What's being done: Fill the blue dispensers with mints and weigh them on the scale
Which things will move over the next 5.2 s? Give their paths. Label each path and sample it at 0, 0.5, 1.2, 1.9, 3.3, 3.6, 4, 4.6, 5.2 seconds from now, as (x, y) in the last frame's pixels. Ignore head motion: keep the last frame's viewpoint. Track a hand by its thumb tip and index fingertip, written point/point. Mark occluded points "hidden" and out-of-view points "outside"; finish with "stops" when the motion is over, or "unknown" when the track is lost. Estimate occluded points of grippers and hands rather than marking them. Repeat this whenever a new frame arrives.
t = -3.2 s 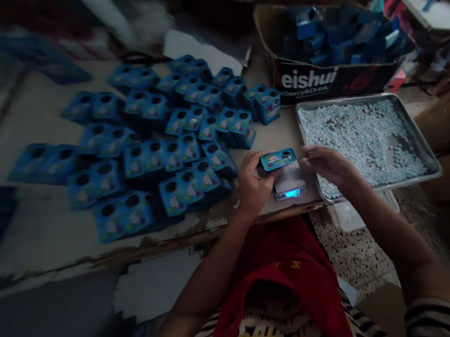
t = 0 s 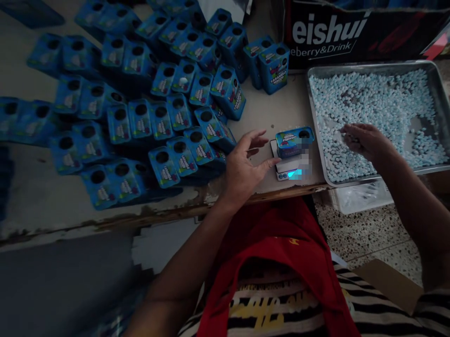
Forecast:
blue mint dispenser: (294, 142) (293, 141) (284, 139) outside hidden hidden hidden hidden hidden
blue mint dispenser: (275, 67) (275, 67) (275, 67) (275, 67) (275, 67) (275, 67) (275, 67) (330, 129) (296, 148)
left hand: (279, 158)/(264, 132) (294, 156)/(285, 127) (287, 147)/(281, 127) outside (236, 180)/(228, 163) (273, 164)/(257, 136) (287, 157)/(275, 138) (324, 125)/(333, 121) (297, 156)/(284, 142)
right hand: (339, 127)/(345, 135) (331, 135)/(333, 135) (322, 102)/(310, 104) unknown

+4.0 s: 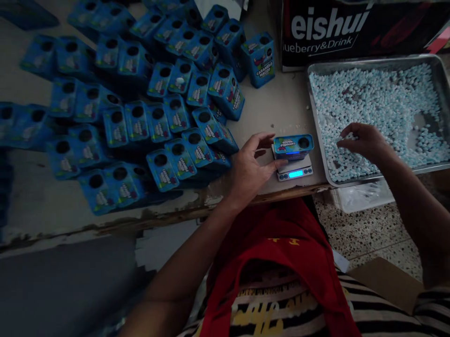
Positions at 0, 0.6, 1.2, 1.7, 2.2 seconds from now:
blue mint dispenser: (292, 147) (336, 127) (298, 148) stops
left hand: (288, 157)/(275, 137) (326, 123)/(335, 119) (298, 156)/(284, 141) (273, 161)/(265, 144) (262, 157)/(257, 145)
right hand: (332, 145)/(340, 139) (351, 114)/(338, 126) (336, 140)/(334, 132) (313, 140)/(312, 138) (309, 143)/(304, 141)

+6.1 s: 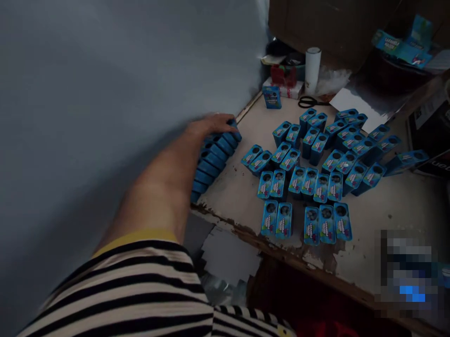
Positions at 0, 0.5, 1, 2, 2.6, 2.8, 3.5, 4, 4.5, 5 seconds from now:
blue mint dispenser: (411, 262) (411, 262) (411, 262) (411, 262) (411, 262) (411, 262) (411, 262) (411, 262) (411, 262) (443, 267)

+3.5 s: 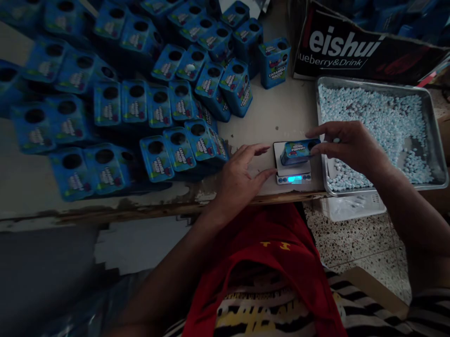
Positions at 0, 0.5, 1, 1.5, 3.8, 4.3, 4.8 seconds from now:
blue mint dispenser: (299, 152) (299, 152) (299, 152) (310, 153) hidden hidden hidden
left hand: (275, 168)/(269, 148) (267, 171)/(264, 153) (284, 167)/(281, 145) (307, 162)/(311, 148) unknown
right hand: (304, 150)/(308, 142) (364, 133)/(368, 135) (322, 140)/(322, 143) (323, 97)/(320, 110) (384, 138)/(387, 155) (340, 147)/(344, 145) (310, 141)/(320, 142)

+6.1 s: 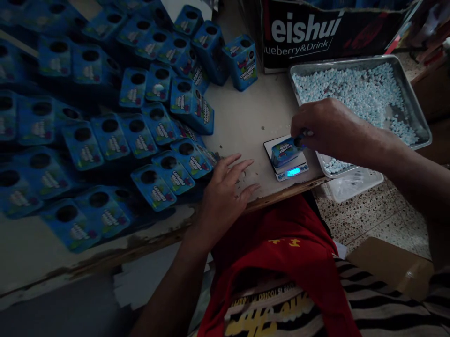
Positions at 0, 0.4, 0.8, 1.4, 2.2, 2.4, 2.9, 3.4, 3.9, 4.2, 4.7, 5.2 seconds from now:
left hand: (253, 182)/(252, 162) (254, 182)/(257, 169) (259, 182)/(261, 169) (266, 177)/(263, 154) (258, 181)/(249, 158) (255, 183)/(247, 159) (257, 186)/(251, 163) (258, 187)/(253, 164) (257, 187)/(252, 164) (259, 186)/(255, 163) stops
right hand: (299, 139)/(294, 144) (339, 139)/(340, 129) (333, 142)/(334, 134) (334, 126)/(341, 127) (303, 122)/(306, 128) (299, 126)/(303, 134) (303, 125)/(308, 131) (299, 127)/(300, 136) (295, 143)/(293, 136) (285, 133)/(305, 137) (327, 122)/(332, 117) unknown

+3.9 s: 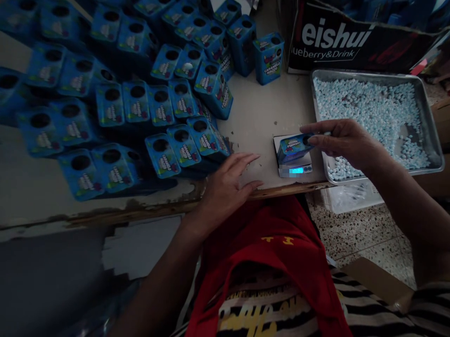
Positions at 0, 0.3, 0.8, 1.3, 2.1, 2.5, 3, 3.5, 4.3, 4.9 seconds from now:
left hand: (259, 179)/(258, 156) (261, 178)/(262, 155) (260, 180)/(260, 157) (262, 178)/(261, 154) (257, 179)/(257, 155) (256, 180)/(254, 153) (254, 182)/(252, 153) (254, 180)/(252, 154) (264, 176)/(262, 147) (303, 156)/(306, 133)
right hand: (304, 140)/(304, 134) (296, 128)/(314, 136) (339, 129)/(345, 125) unknown

